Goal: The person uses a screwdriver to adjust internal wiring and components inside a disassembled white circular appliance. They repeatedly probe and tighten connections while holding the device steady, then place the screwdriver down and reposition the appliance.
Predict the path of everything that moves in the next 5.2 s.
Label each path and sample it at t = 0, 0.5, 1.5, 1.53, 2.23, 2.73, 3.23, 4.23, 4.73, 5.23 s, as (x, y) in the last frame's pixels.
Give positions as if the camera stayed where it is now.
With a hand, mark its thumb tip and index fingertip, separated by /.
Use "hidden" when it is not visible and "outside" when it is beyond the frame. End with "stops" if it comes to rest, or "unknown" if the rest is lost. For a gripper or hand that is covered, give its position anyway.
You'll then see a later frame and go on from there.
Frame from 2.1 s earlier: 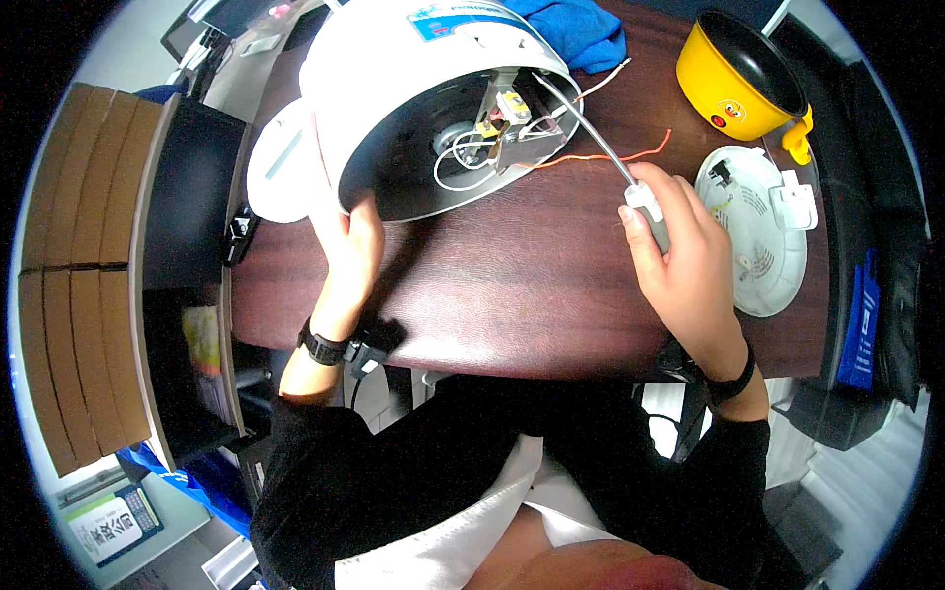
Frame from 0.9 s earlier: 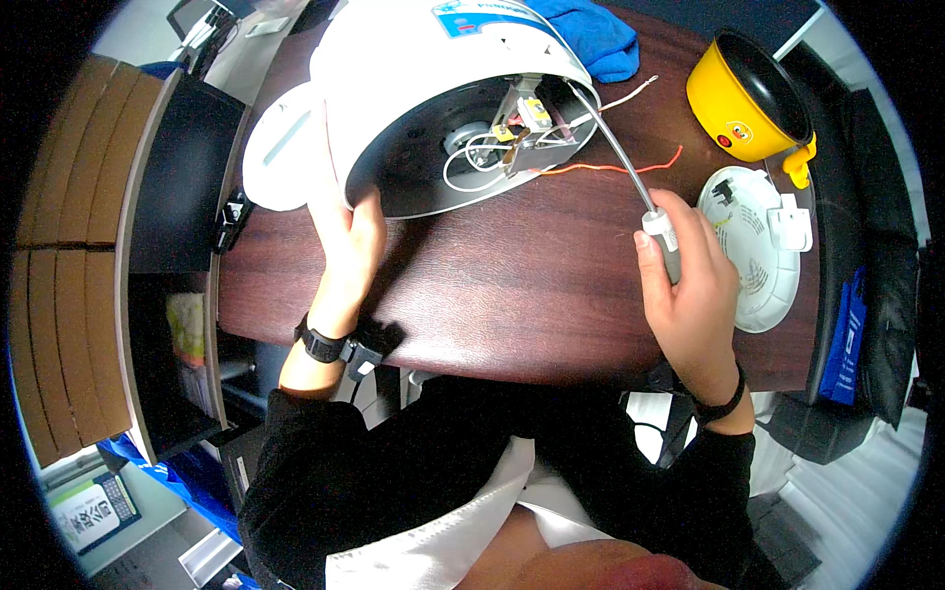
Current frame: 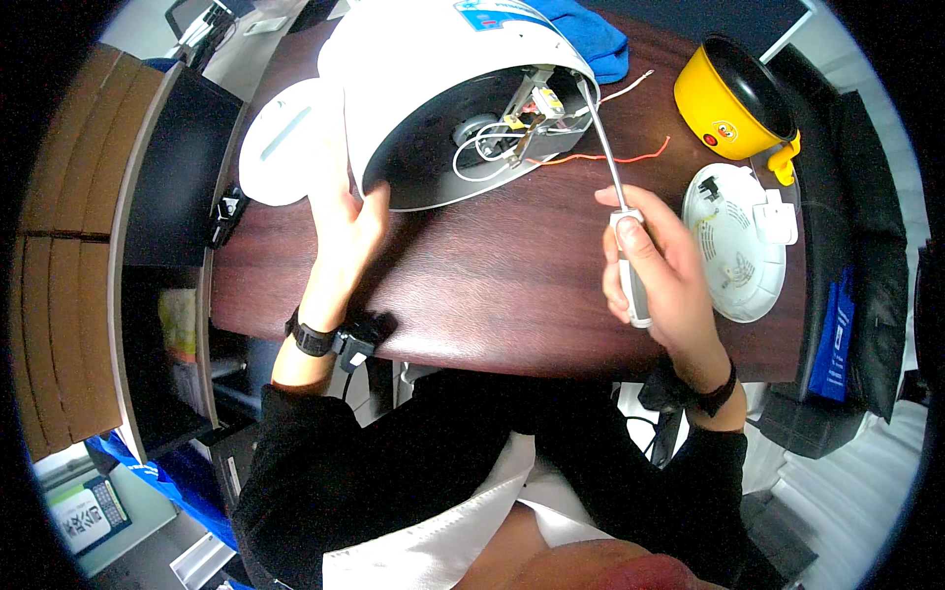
white rice cooker body: (455, 94) (470, 109) (472, 110) (473, 110) (477, 98) (476, 97) (483, 97) (476, 88) stops
screwdriver with gray and white handle: (620, 198) (626, 256) (665, 232) (667, 231) (661, 207) (663, 204) (655, 200) (635, 184) (654, 191) (650, 181)
left hand: (365, 181)/(336, 92) (376, 175)/(349, 105) (376, 176)/(351, 96) (377, 175)/(353, 95) (375, 172)/(358, 80) (375, 172)/(358, 81) (384, 175)/(367, 80) (397, 175)/(365, 82) stops
right hand: (615, 225)/(595, 199) (627, 288)/(626, 259) (654, 264)/(670, 228) (656, 262)/(671, 226) (651, 238)/(665, 202) (651, 236)/(665, 198) (639, 229)/(647, 193) (656, 198)/(606, 170) (643, 218)/(657, 188) (637, 208)/(647, 178)

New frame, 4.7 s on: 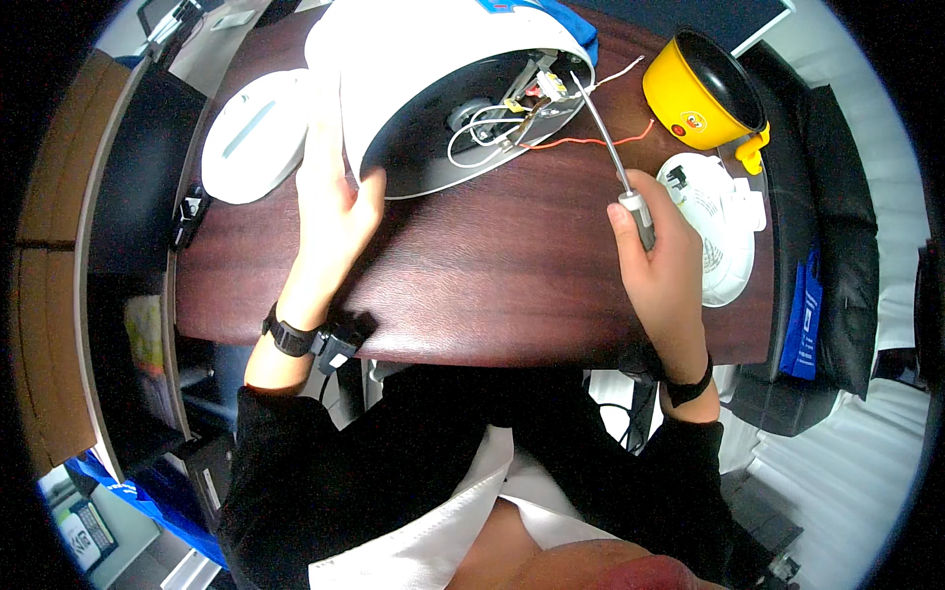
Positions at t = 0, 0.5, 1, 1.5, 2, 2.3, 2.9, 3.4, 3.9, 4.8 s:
white rice cooker body: (443, 81) (443, 81) (440, 81) (438, 77) (434, 80) (436, 82) (429, 72) (430, 76) (434, 80) (422, 75)
screwdriver with gray and white handle: (623, 178) (619, 168) (601, 163) (596, 154) (614, 159) (607, 160) (591, 150) (622, 156) (647, 151) (605, 145)
left hand: (359, 163)/(332, 72) (360, 169)/(335, 73) (365, 164)/(339, 69) (368, 163)/(340, 72) (363, 171)/(330, 76) (363, 164)/(333, 75) (362, 167)/(324, 75) (355, 166)/(318, 79) (351, 167)/(323, 77) (352, 170)/(314, 78)
right hand: (613, 205)/(627, 176) (606, 195)/(616, 165) (595, 180)/(573, 159) (625, 164)/(568, 138) (595, 182)/(612, 156) (587, 182)/(588, 168) (619, 159)/(563, 145) (617, 179)/(626, 160) (640, 181)/(664, 155) (628, 157)/(580, 162)

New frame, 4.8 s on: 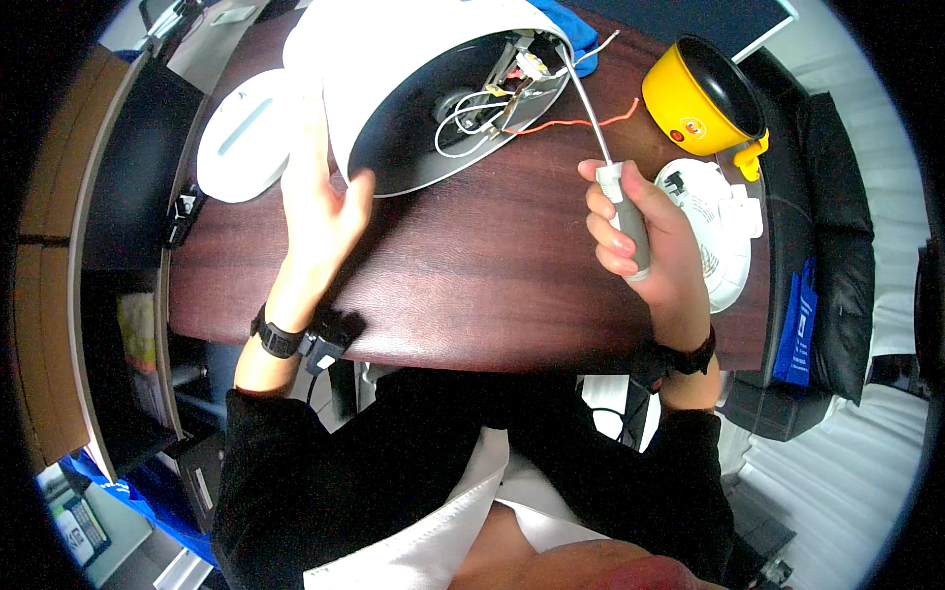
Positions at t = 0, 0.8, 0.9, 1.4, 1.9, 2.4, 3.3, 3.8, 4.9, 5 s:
white rice cooker body: (422, 77) (427, 85) (427, 86) (422, 91) (428, 92) (431, 90) (431, 89) (417, 87) (391, 66) (384, 66)
screwdriver with gray and white handle: (605, 152) (662, 160) (671, 154) (672, 138) (668, 147) (622, 157) (658, 148) (612, 138) (567, 104) (549, 95)
left hand: (349, 172)/(313, 78) (354, 172)/(321, 79) (352, 173)/(320, 80) (358, 173)/(325, 89) (355, 173)/(341, 101) (361, 174)/(340, 97) (365, 173)/(338, 94) (356, 165)/(317, 86) (320, 158)/(293, 62) (310, 161)/(280, 65)
right hand: (628, 165)/(580, 169) (667, 195)/(674, 159) (675, 192)/(681, 154) (681, 175)/(681, 134) (673, 187)/(674, 142) (616, 185)/(612, 157) (652, 175)/(661, 133) (602, 165)/(603, 141) (573, 128)/(553, 117) (565, 116)/(533, 109)

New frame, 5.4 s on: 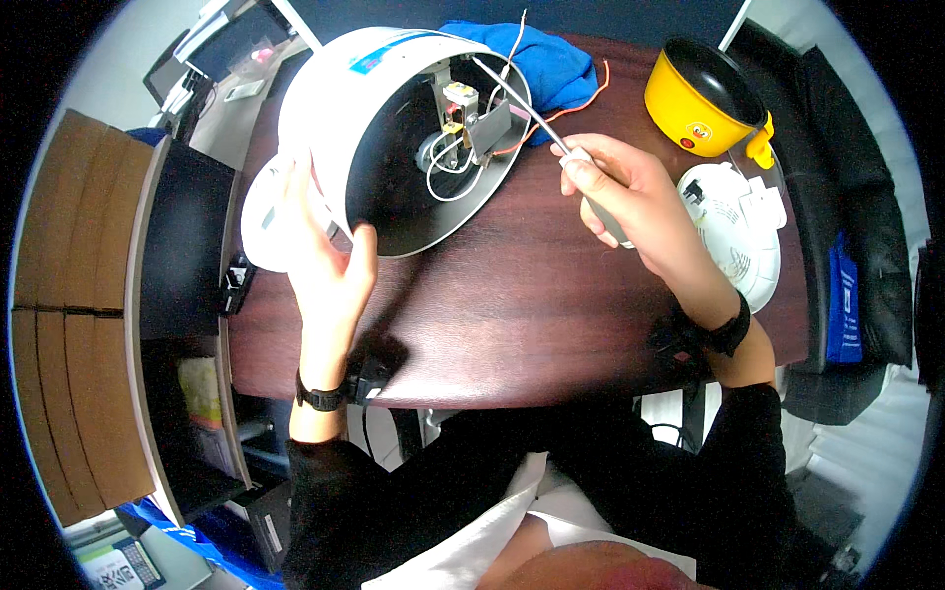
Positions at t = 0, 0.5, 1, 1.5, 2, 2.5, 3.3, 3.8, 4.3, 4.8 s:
white rice cooker body: (402, 136) (426, 118) (422, 121) (430, 129) (430, 131) (431, 127) (448, 129) (447, 134) (438, 136) (439, 137)
screwdriver with gray and white handle: (561, 143) (572, 131) (573, 117) (571, 142) (579, 146) (583, 145) (614, 166) (615, 160) (620, 156) (602, 156)
left hand: (352, 223)/(302, 149) (421, 174)/(339, 67) (432, 83)/(405, 19) (401, 105)/(415, 22) (419, 94)/(409, 24) (415, 90)/(412, 22) (465, 100)/(441, 23) (464, 96)/(424, 28) (460, 95)/(422, 30) (453, 98)/(420, 32)
right hand: (566, 164)/(547, 155) (567, 142)/(563, 157) (572, 135)/(572, 131) (571, 158)/(572, 152) (577, 161)/(576, 148) (581, 165)/(585, 148) (614, 194)/(622, 165) (614, 183)/(621, 153) (616, 180)/(626, 150) (596, 178)/(603, 158)

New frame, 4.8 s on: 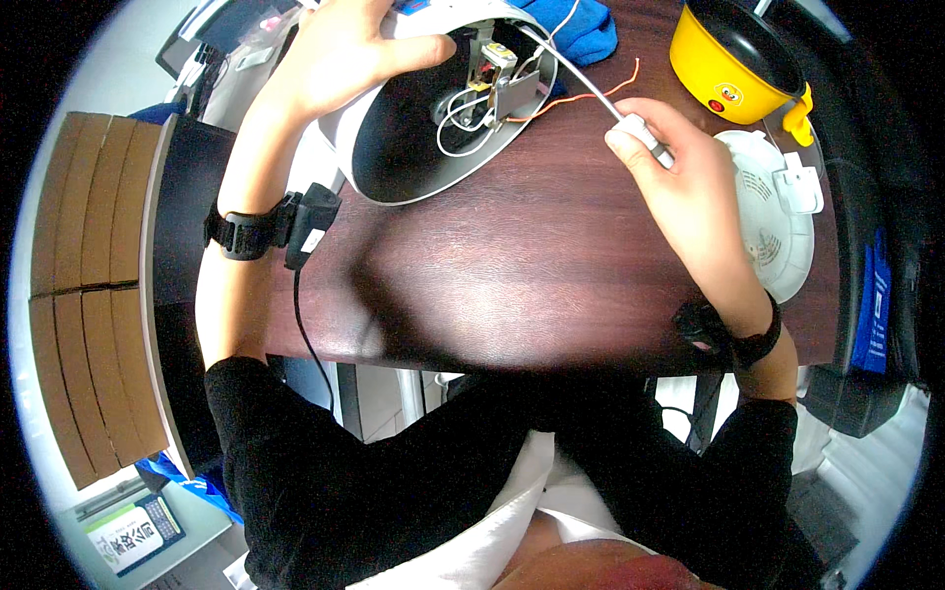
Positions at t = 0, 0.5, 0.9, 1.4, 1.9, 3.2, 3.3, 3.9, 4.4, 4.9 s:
white rice cooker body: (434, 91) (431, 89) (432, 87) (436, 87) (440, 95) (418, 100) (420, 98) (410, 96) (415, 104) (413, 106)
screwdriver with gray and white handle: (616, 112) (591, 112) (594, 107) (625, 85) (628, 106) (579, 107) (577, 107) (658, 120) (647, 110) (647, 96)
left hand: (442, 51)/outside (435, 56)/outside (441, 55)/outside (466, 30)/outside (464, 51)/outside (431, 60)/outside (432, 59)/outside (446, 50)/outside (477, 32)/(423, 2) (468, 29)/(418, 8)
right hand: (607, 135)/(619, 115) (598, 124)/(578, 129) (613, 109)/(582, 123) (619, 108)/(632, 80) (620, 126)/(628, 101) (610, 102)/(565, 125) (615, 99)/(568, 123) (652, 157)/(649, 115) (647, 145)/(659, 119) (644, 126)/(656, 101)

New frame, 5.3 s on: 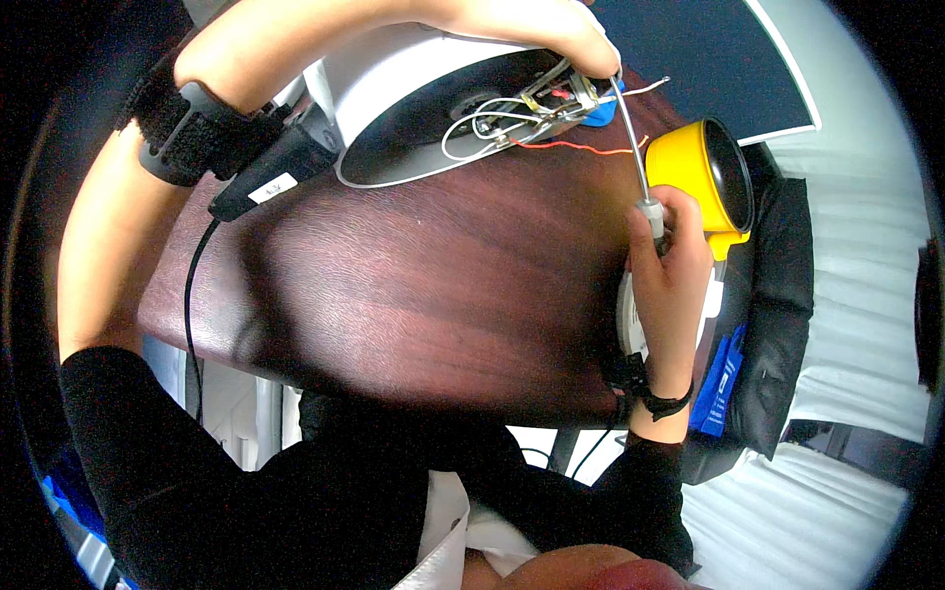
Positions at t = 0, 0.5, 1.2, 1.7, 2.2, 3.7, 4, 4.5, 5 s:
white rice cooker body: (461, 83) (458, 80) (461, 86) (450, 83) (450, 86) (459, 77) (472, 88) (456, 91) (426, 86)
screwdriver with gray and white handle: (645, 192) (617, 190) (589, 188) (621, 187) (642, 181) (593, 181) (583, 176) (550, 165) (508, 151)
left hand: (609, 71)/outside (598, 80)/outside (595, 72)/outside (593, 62)/outside (597, 62)/outside (543, 50)/outside (511, 50)/outside (445, 48)/outside (377, 69)/outside
right hand: (624, 214)/(648, 198) (614, 206)/(591, 195) (620, 200)/(561, 182) (649, 192)/(603, 182) (617, 196)/(644, 181) (603, 179)/(560, 181) (585, 180)/(545, 184) (546, 176)/(508, 194) (498, 183)/(498, 192)

